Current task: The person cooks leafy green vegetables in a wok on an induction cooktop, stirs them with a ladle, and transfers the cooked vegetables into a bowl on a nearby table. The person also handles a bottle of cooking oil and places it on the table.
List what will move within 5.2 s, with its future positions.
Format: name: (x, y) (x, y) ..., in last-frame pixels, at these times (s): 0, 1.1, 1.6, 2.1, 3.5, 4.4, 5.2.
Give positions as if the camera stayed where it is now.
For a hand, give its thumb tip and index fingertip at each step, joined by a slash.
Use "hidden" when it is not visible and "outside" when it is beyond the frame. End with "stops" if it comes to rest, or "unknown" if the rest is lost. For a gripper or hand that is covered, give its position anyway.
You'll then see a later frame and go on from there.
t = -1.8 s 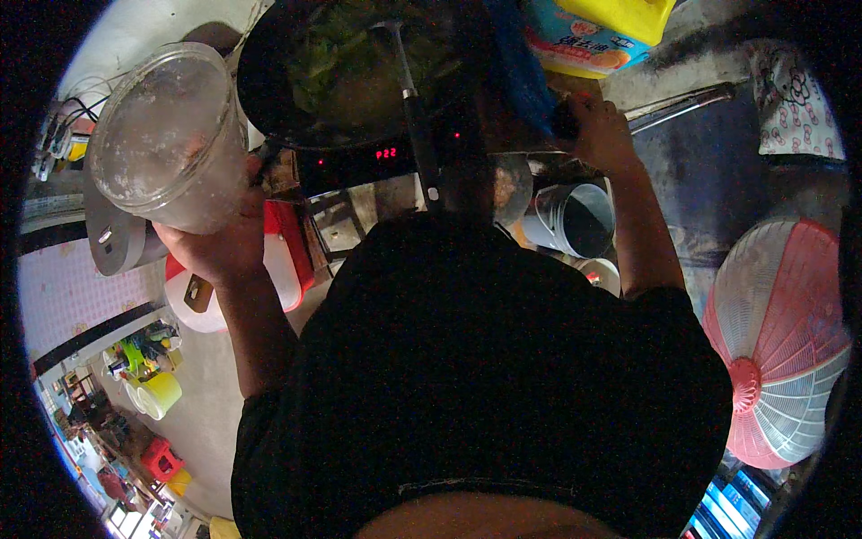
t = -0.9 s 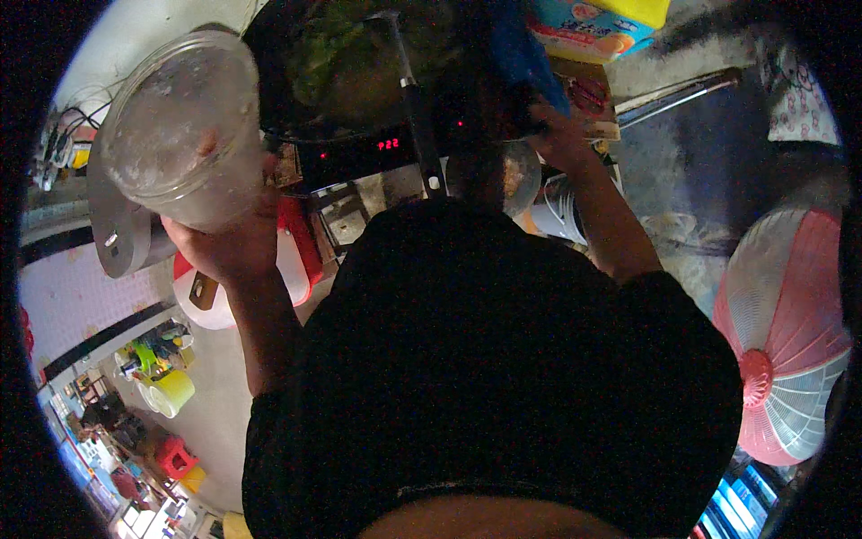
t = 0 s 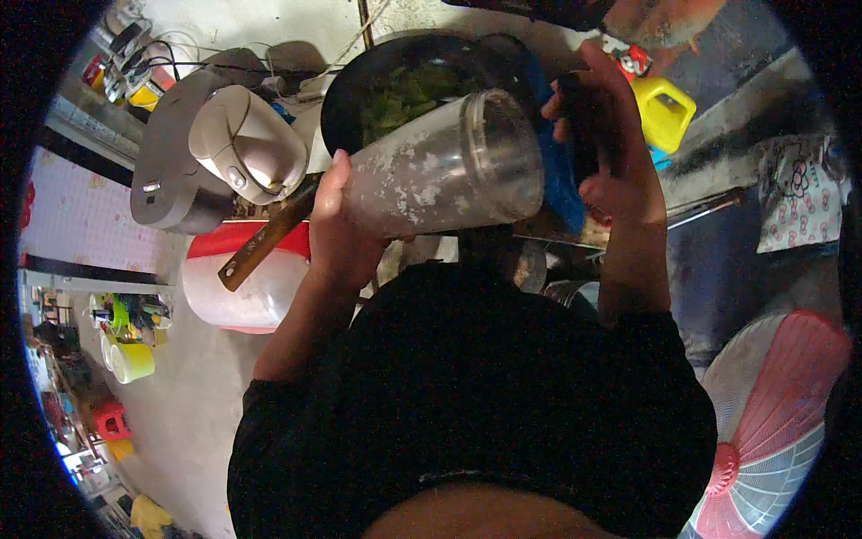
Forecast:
clear plastic jar: (439, 167) (390, 177) (359, 190) (306, 138) hidden hidden hidden
black jar lid: (583, 128) (421, 123) (331, 157) (359, 75) hidden hidden hidden
metal ladle with black handle: (461, 165) (461, 165) (461, 165) (461, 165) (461, 165) (509, 175) (530, 58)
black wok with wooden handle: (423, 92) (423, 92) (423, 92) (423, 92) (423, 92) (434, 124) (429, 111)
leafy green vegetables: (414, 100) (414, 100) (414, 100) (414, 100) (414, 100) (418, 115) (418, 135)
left hand: (332, 153)/(394, 152) (303, 181)/(358, 172) (296, 184)/(347, 180) (312, 193)/(253, 159) (252, 276)/(240, 240) (232, 258)/(233, 246) (238, 254)/(243, 253)
right hand: (579, 192)/(581, 60) (438, 122)/(411, 96) (336, 216)/(302, 144) (358, 31)/(337, 33) (383, 48)/(378, 34) (549, 244)/(525, 217) (578, 61)/(566, 47)

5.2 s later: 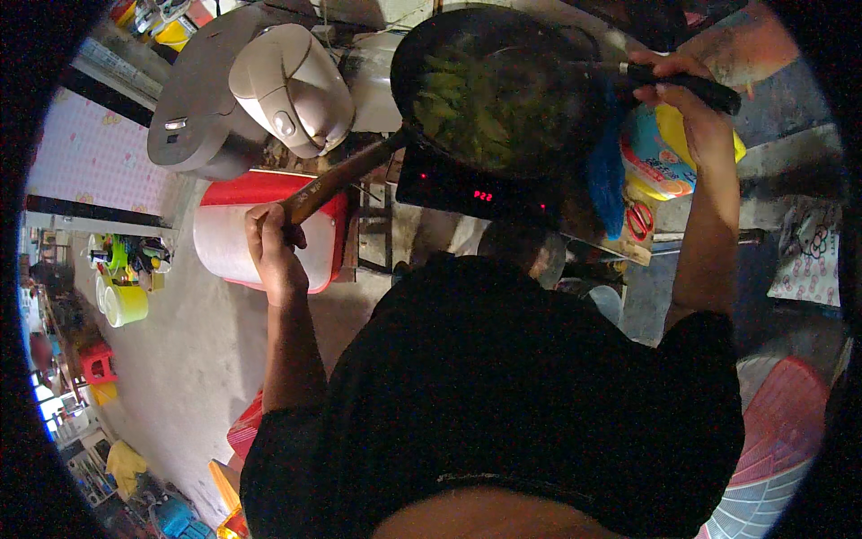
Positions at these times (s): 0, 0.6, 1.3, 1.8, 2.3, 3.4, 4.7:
metal ladle with black handle: (620, 70) (612, 121) (582, 146) hidden hidden hidden hidden
black wok with wooden handle: (496, 92) (494, 110) hidden hidden hidden hidden hidden
leafy green vegetables: (485, 115) (409, 137) hidden hidden hidden hidden hidden
black chopstick: hidden hidden (441, 291) (441, 291) (439, 296) (345, 392) (98, 261)
left hand: (272, 209)/(278, 209) (275, 207)/(278, 202) (319, 322)/(327, 311) (457, 379)/(445, 375) (455, 415)/(442, 416) (365, 418)/(365, 415) (107, 280)/(111, 276)
right hand: (669, 90)/(659, 72) (674, 193)/(673, 177) (583, 232)/(588, 210) (477, 336)/(479, 332) (434, 310)/(434, 308) (323, 385)/(327, 385) (146, 228)/(150, 205)

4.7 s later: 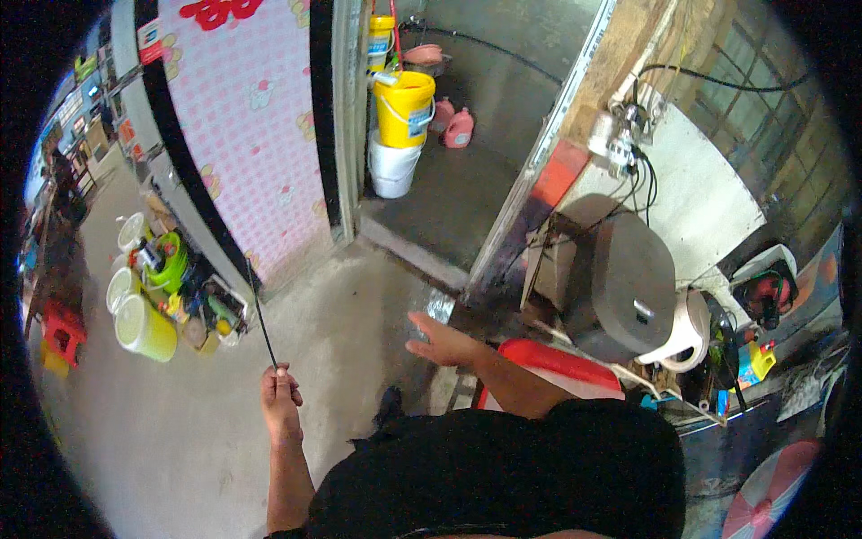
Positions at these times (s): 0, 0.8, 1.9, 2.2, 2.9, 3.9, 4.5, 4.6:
black chopstick: (264, 326) (375, 141) (381, 125) (399, 148) (471, 242) (498, 529) outside outside
white paper tissue: hidden hidden (514, 97) (424, 124) (411, 200) outside outside outside
left hand: (281, 371)/(289, 369) (361, 157)/(366, 162) (376, 125)/(380, 131) (411, 147)/(418, 145) (412, 226)/(422, 232) (489, 490)/(491, 486) outside/(558, 536) (596, 522)/(590, 517)
right hand: (410, 346)/(413, 315) (545, 48)/(567, 50) (515, 99)/(518, 100) (461, 119)/(458, 119) (426, 212)/(445, 206) outside outside outside

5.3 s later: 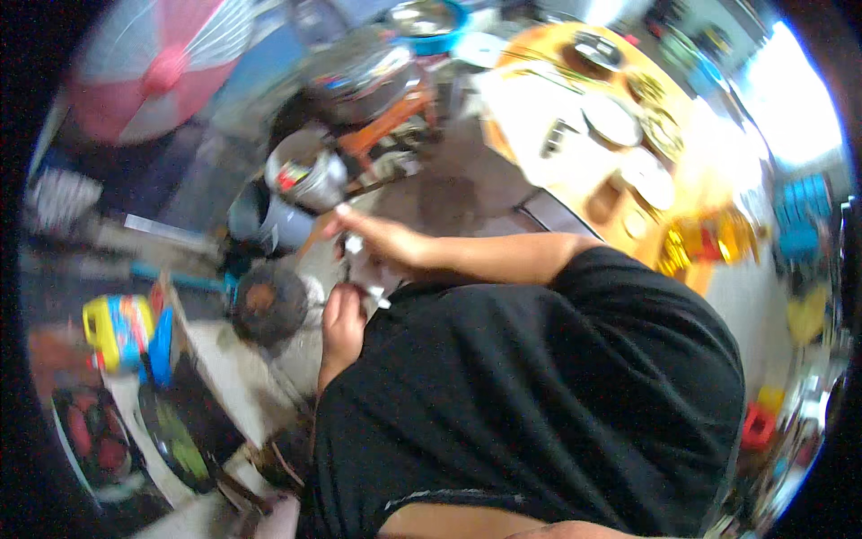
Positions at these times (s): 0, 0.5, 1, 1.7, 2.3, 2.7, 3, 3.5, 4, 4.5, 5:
metal ladle with black handle: (153, 392) (153, 392) (153, 392) (153, 392) (158, 403) (103, 400) (127, 422) (143, 432) (114, 409) (122, 421) (124, 427)
black chopstick: (347, 299) (273, 230) (228, 268) (184, 360) outside outside outside stops
white paper tissue: (358, 259) (307, 88) hidden hidden hidden hidden hidden hidden hidden hidden hidden
left hand: (350, 287)/(362, 289) (279, 257)/(292, 262) (228, 264)/(240, 273) (199, 349)/(212, 344) (236, 510)/(239, 499) (288, 529)/(297, 528) (281, 527)/(283, 514) (278, 519)/(278, 506) (281, 519)/(277, 505) stops
right hand: (342, 218)/(332, 243) (291, 48)/(288, 66) (281, 158)/(279, 158) (252, 274)/(252, 283) (161, 364)/(152, 383) (99, 398)/(96, 400) (102, 412)/(105, 415) (122, 401)/(123, 406) (103, 398)/(103, 402) (97, 412)/(102, 415) (105, 403)/(106, 411)

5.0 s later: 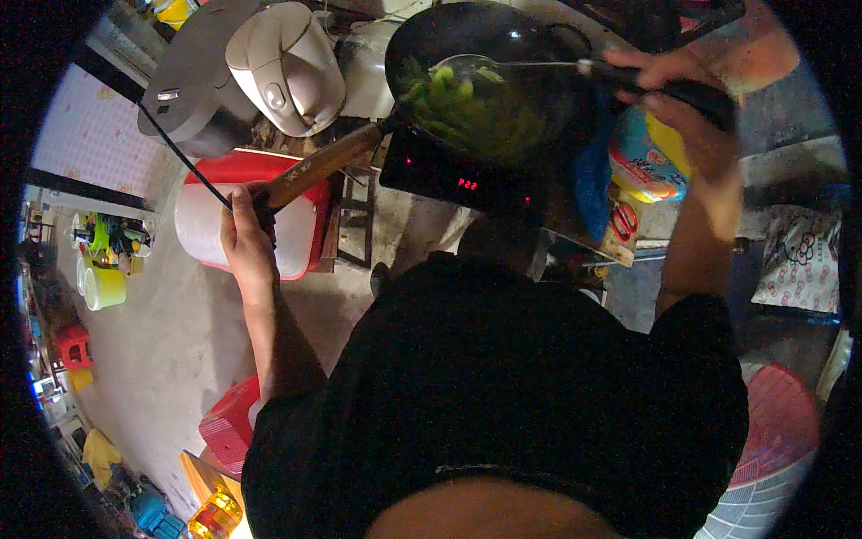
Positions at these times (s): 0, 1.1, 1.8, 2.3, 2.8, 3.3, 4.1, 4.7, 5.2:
metal ladle with black handle: (582, 67) (487, 136) stops
leafy green vegetables: (471, 108) (486, 93) stops
black chopstick: (191, 164) (333, 106) (379, 133) (573, 195) (582, 261) (653, 216) (597, 111) (666, 170) (730, 429)
black chopstick: hidden hidden hidden (629, 187) (605, 232) (657, 219) (596, 115) (665, 177) (732, 432)
left hand: (235, 191)/(260, 189) (341, 147)/(395, 179) (398, 176)/(445, 217) (569, 246)/(558, 269) (589, 280)/(570, 276) (600, 284)/(620, 238) (355, 339)/(356, 338) (334, 307)/(328, 306) (365, 265)/(362, 269)
right hand: (648, 105)/(640, 84) (556, 191)/(549, 170) (560, 170)/(555, 150) (611, 199)/(624, 175) (576, 247)/(564, 218) (576, 269)/(578, 233) (603, 86)/(590, 101) (698, 181)/(693, 185) (789, 359)/(767, 382)

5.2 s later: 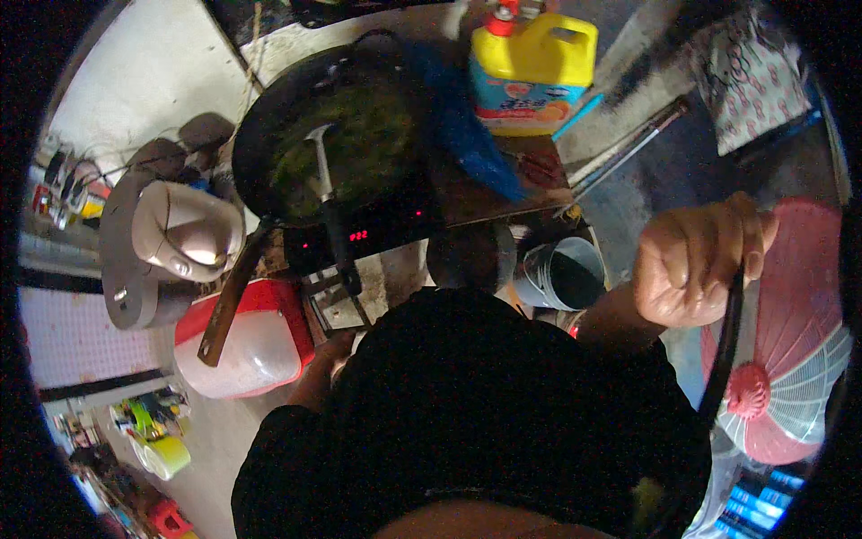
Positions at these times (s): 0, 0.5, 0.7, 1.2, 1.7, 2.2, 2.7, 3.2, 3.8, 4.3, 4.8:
metal ladle with black handle: (327, 197) (327, 197) (327, 197) (327, 197) (327, 197) (418, 34) (435, 32) (344, 117) (322, 139) (363, 93) (370, 58)
leafy green vegetables: (339, 146) (339, 146) (339, 146) (339, 146) (339, 146) (348, 136) (342, 144) (310, 167) (331, 158) stops
black chopstick: (722, 364) (697, 328) (607, 179) (398, 312) (235, 426) (203, 423) (198, 350) (195, 355) (189, 353) stops
black chopstick: (727, 367) (702, 330) (608, 183) (399, 316) (237, 420) (213, 431) (221, 373) stops
left hand: (353, 333)/(354, 337) (362, 337)/(362, 331) (357, 343)/(353, 343) (349, 324)/(379, 294) (181, 414)/(210, 407) (190, 407)/(189, 389) (212, 344)/(213, 339) (217, 343)/(215, 335) (217, 343)/(217, 334) stops
right hand: (775, 220)/(752, 276) (716, 193)/(706, 241) (669, 183)/(651, 192) (447, 327)/(410, 308) (387, 240)/(341, 231) (417, 7)/(415, 2) outside (376, 100)/(352, 89) (361, 149)/(352, 147) (387, 87)/(381, 80) (381, 9)/(379, 8)

